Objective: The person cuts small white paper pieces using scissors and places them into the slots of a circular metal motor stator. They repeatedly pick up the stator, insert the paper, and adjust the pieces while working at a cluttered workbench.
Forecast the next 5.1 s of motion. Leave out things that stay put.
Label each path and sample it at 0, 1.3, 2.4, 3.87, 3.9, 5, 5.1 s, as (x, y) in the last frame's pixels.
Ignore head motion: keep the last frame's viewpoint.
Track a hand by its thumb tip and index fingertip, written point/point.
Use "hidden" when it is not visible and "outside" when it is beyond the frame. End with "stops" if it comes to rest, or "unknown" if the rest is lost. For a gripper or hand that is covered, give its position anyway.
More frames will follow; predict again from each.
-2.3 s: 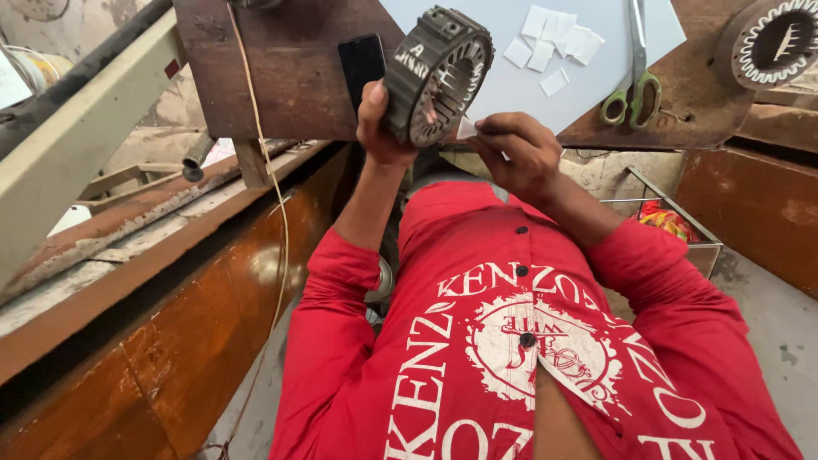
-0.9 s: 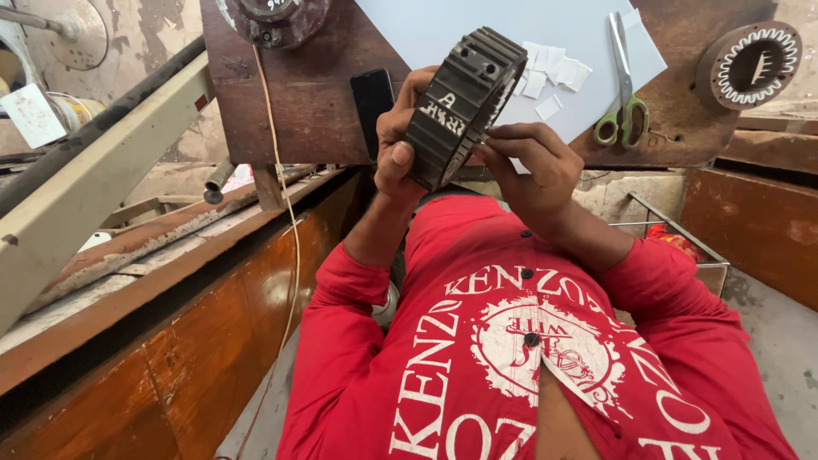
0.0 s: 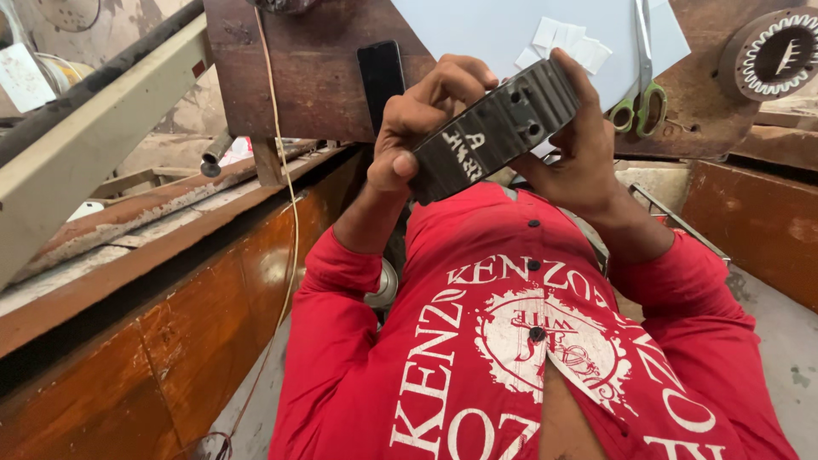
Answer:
dark metal motor stator with white lettering: (493, 129) (498, 140) (555, 177) (502, 120) (502, 117) (453, 67) (448, 70)
left hand: (403, 171)/(464, 157) (412, 155)/(438, 62) (521, 266)/(479, 109) (418, 106)/(452, 133) (419, 105)/(452, 133) (424, 57)/(439, 57) (420, 64)/(436, 63)
right hand: (502, 152)/(564, 60) (492, 159)/(567, 63) (528, 140)/(588, 73) (507, 152)/(543, 94) (509, 151)/(544, 93) (461, 107)/(458, 110) (458, 108)/(456, 107)

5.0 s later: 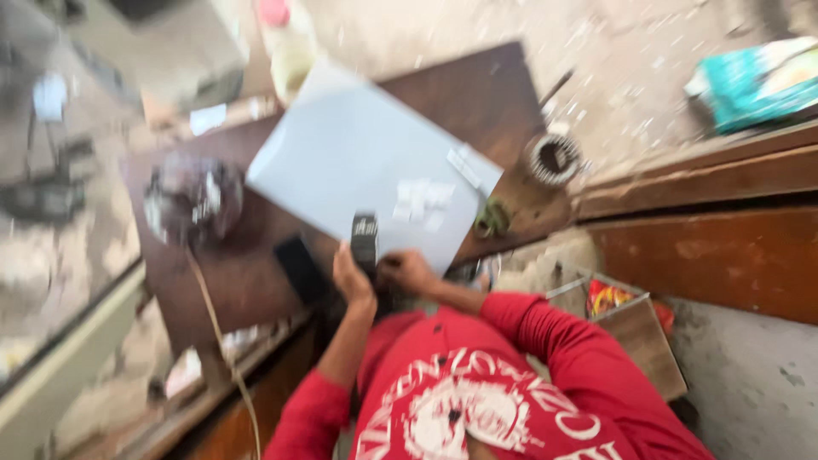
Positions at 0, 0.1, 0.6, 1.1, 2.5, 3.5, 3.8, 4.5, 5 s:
dark metal motor stator with white lettering: (364, 243) (363, 245) (370, 246) (372, 240) (327, 244) (381, 265) (375, 271) stops
small white paper piece: hidden hidden hidden hidden (447, 252) (408, 273) (393, 280) (394, 277) hidden
left hand: (340, 244)/(353, 239) (340, 249)/(353, 243) (346, 253)/(361, 249) (363, 262)/(363, 258) (349, 249)/(345, 249) (370, 231)/(377, 250) (368, 237)/(368, 257) (371, 237)/(367, 261) (380, 240)/(373, 259)
right hand: (382, 267)/(382, 269) (380, 268)/(379, 268) (388, 261)/(385, 255) (390, 258)/(383, 249) (456, 252)/(453, 246) (416, 283)/(419, 279) (403, 289)/(400, 287) (403, 284)/(398, 275) (417, 241)/(422, 225)

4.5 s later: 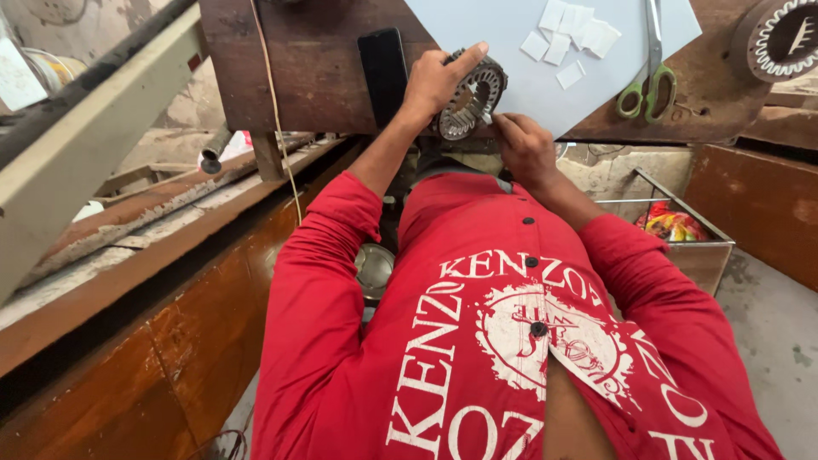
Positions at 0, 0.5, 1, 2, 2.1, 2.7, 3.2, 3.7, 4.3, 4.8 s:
dark metal motor stator with white lettering: (468, 98) (472, 103) (470, 96) (469, 97) (468, 97) (469, 100) (470, 101) (470, 104) (486, 100) (470, 95)
left hand: (481, 51)/(459, 83) (494, 59)/(469, 84) (486, 51)/(465, 82) (480, 51)/(469, 83) (480, 50)/(470, 84) (475, 52)/(475, 85) (477, 55)/(471, 89) (480, 59)/(473, 90) (484, 82)/(483, 100) (460, 69)/(466, 88)
right hand: (493, 128)/(493, 115) (531, 78)/(549, 56) (525, 50)/(523, 41) (483, 130)/(486, 126) (485, 125)/(489, 119) (492, 114)/(496, 115) (480, 121)/(486, 120) (482, 124)/(485, 115) (495, 122)/(515, 53) (476, 119)/(502, 60)

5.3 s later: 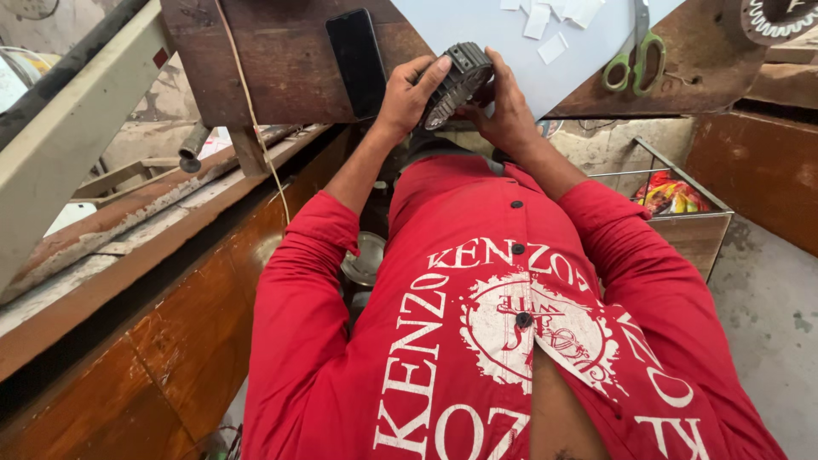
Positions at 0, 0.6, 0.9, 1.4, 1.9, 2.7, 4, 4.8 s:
dark metal motor stator with white lettering: (455, 86) (463, 76) (468, 82) (468, 85) (475, 82) (470, 61) (481, 60) (486, 63)
small white paper piece: hidden hidden hidden (565, 11) (534, 109) (522, 80) (500, 94) (493, 79)
left hand: (443, 64)/(449, 84) (465, 84)/(447, 85) (476, 83)/(462, 91) (477, 67)/(473, 74) (470, 57)/(477, 73) (475, 49)/(479, 67) (470, 22)/(495, 45) (479, 29)/(498, 51)
right hand: (461, 111)/(492, 47) outside outside (567, 19)/(573, 4) (539, 111)/(545, 97) (535, 77)/(538, 61) (504, 89)/(511, 79) (499, 81)/(507, 73)

